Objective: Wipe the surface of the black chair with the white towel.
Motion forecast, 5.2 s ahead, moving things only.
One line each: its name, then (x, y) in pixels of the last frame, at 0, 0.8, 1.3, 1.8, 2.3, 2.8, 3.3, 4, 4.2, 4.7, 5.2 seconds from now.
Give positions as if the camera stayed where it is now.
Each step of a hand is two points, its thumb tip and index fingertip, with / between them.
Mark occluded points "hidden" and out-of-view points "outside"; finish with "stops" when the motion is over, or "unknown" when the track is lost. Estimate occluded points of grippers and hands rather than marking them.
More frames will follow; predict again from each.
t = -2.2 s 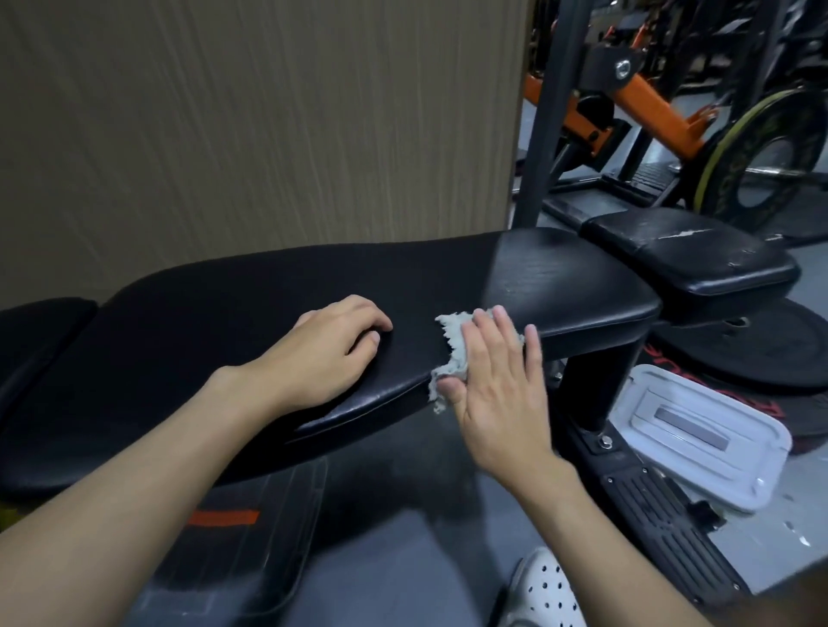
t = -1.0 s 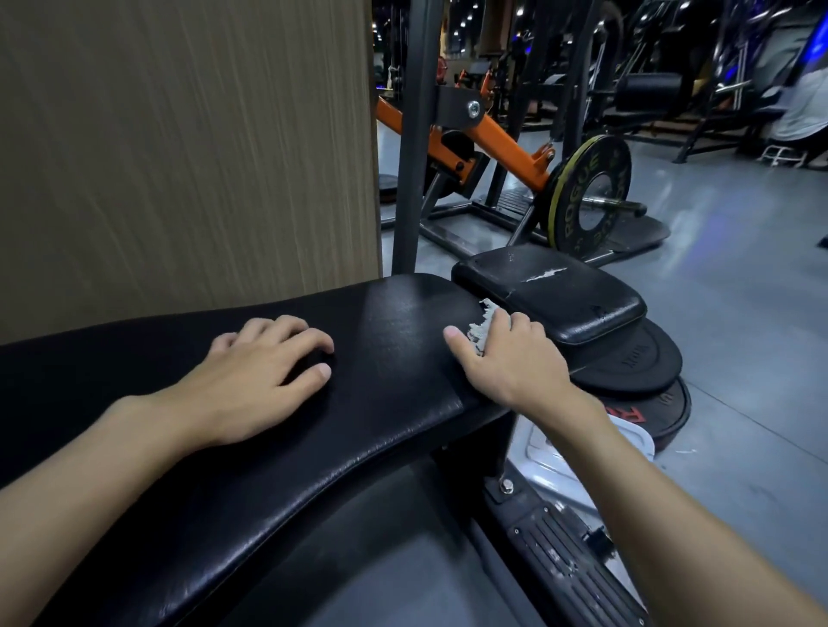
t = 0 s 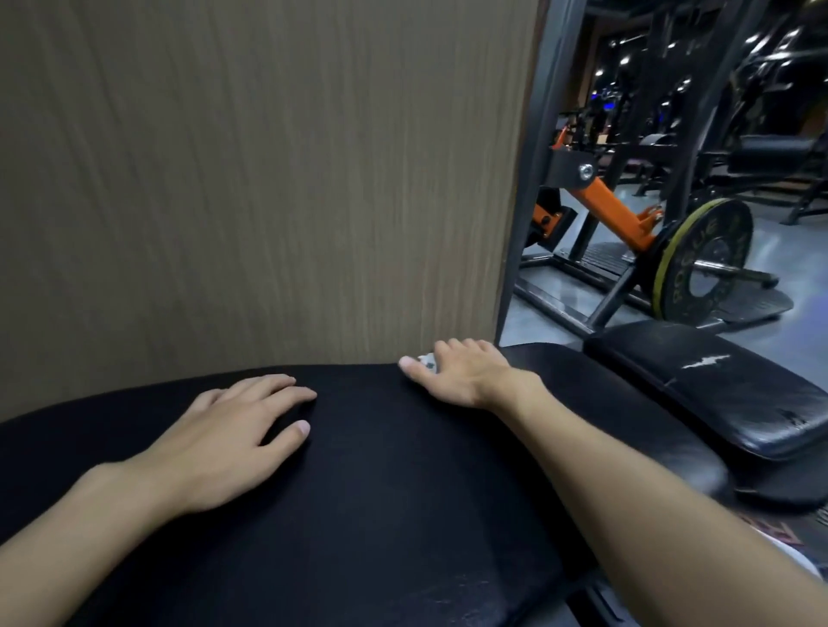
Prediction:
white towel: (427, 362) (227, 380) outside outside outside outside (508, 450) (631, 364) (599, 352) (700, 394) (618, 340)
left hand: (305, 417)/(320, 385) (27, 489)/(82, 428) outside outside outside outside (444, 444)/(442, 432) (644, 395)/(615, 384) (643, 393)/(616, 382) (650, 394)/(628, 376) (683, 394)/(652, 371)
right hand: (403, 363)/(440, 360) (180, 392)/(247, 374) outside/(13, 412) outside outside outside (546, 462)/(507, 444) (647, 376)/(622, 351) (612, 349)/(589, 330) (731, 424)/(679, 378) (630, 340)/(610, 323)

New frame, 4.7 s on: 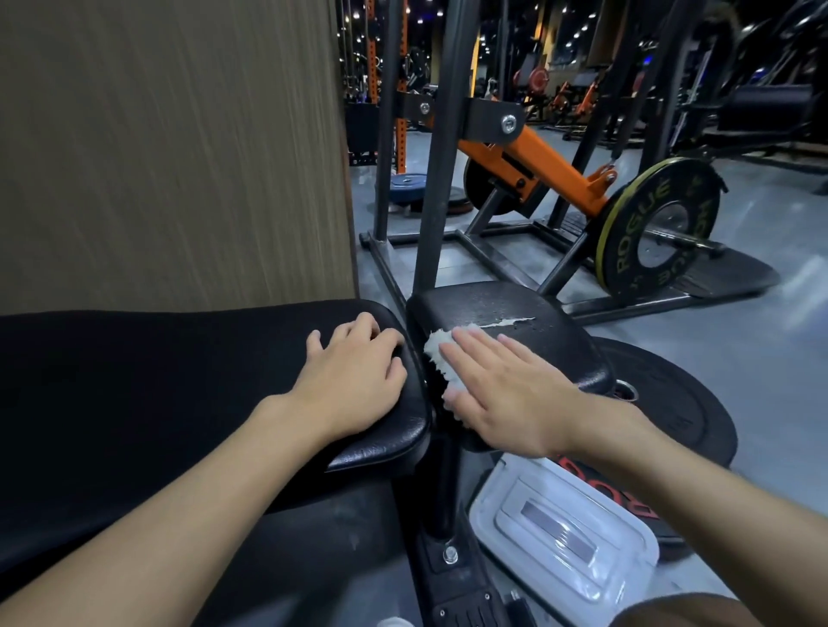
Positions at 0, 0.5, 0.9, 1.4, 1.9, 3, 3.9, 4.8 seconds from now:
white towel: (442, 354) (439, 301) (462, 317) (470, 312) (512, 328) (467, 311) (499, 329) (498, 388)
left hand: (397, 352)/(403, 335) (431, 354)/(427, 331) (447, 361)/(436, 330) (456, 371)/(441, 331) (458, 370)/(443, 332) (456, 372)/(420, 314) (416, 359)/(422, 316) (414, 360)/(439, 327)
right hand: (447, 384)/(442, 338) (440, 301)/(443, 284) (463, 336)/(464, 304) (467, 308)/(471, 283) (517, 353)/(511, 315) (468, 302)/(465, 280) (493, 346)/(498, 316) (494, 419)/(509, 372)

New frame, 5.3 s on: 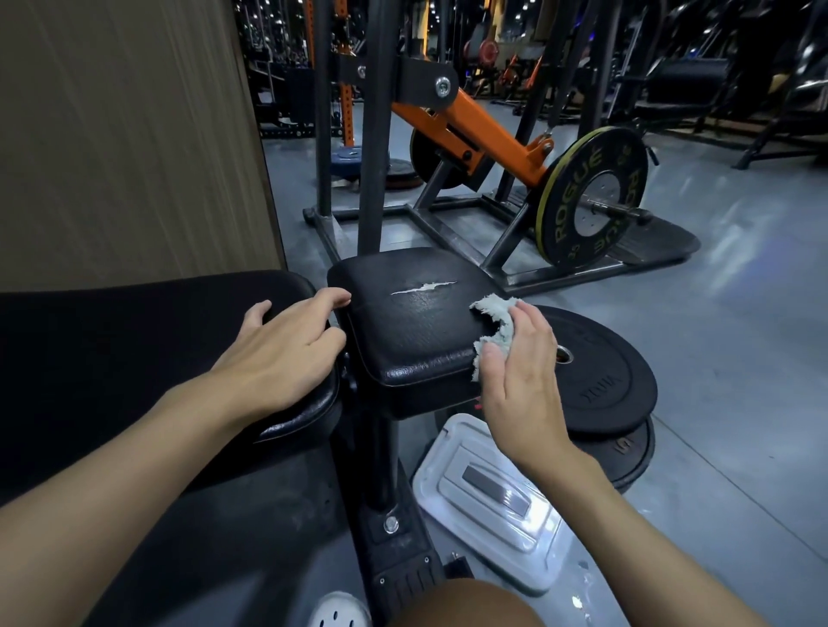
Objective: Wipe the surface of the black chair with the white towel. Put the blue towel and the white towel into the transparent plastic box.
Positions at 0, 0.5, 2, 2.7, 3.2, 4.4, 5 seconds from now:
white towel: (497, 326) (466, 268) (342, 344) (368, 368) (413, 326) outside hidden
left hand: (325, 327)/(351, 292) (330, 323)/(355, 289) (274, 309)/(279, 275) (317, 320)/(350, 289) (334, 320)/(354, 300) outside unknown
right hand: (490, 342)/(507, 308) (458, 275)/(474, 275) (315, 329)/(338, 340) (386, 443)/(370, 403) (412, 357)/(413, 316) outside unknown

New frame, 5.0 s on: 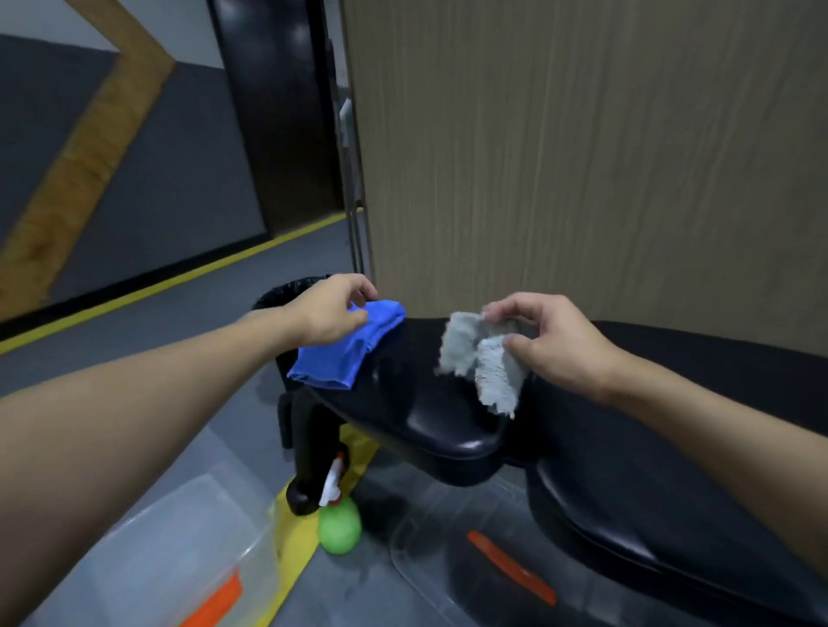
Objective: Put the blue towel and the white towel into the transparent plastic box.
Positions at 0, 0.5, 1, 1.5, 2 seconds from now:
white towel: (484, 358) (445, 362) (335, 368) (220, 513) (255, 527)
blue towel: (347, 346) (348, 349) (269, 369) outside outside
left hand: (366, 313)/(376, 302) (381, 316)/(380, 293) (266, 345)/(259, 328) (66, 593)/(65, 581) outside/(108, 612)
right hand: (508, 339)/(484, 328) (450, 335)/(448, 339) (355, 339)/(339, 312) (241, 493)/(243, 478) (258, 519)/(257, 503)

